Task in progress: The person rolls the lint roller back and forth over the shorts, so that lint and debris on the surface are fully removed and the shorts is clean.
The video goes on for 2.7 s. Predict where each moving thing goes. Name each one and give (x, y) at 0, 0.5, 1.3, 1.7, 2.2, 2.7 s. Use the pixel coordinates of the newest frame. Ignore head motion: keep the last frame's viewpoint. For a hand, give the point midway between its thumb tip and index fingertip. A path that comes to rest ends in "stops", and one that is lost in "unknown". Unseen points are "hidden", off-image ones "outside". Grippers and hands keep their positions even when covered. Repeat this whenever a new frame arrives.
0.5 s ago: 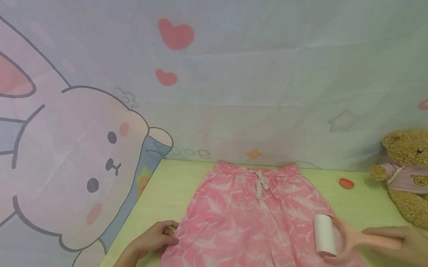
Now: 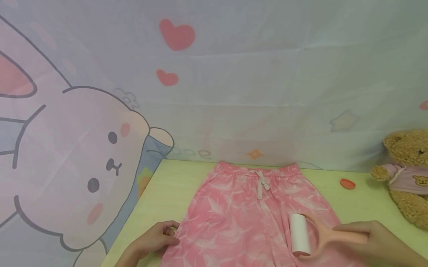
lint roller with peach handle: (322, 235) (307, 234) (312, 217) (332, 205) hidden hidden
right hand: (328, 228) (314, 227) (318, 216) (339, 207) unknown

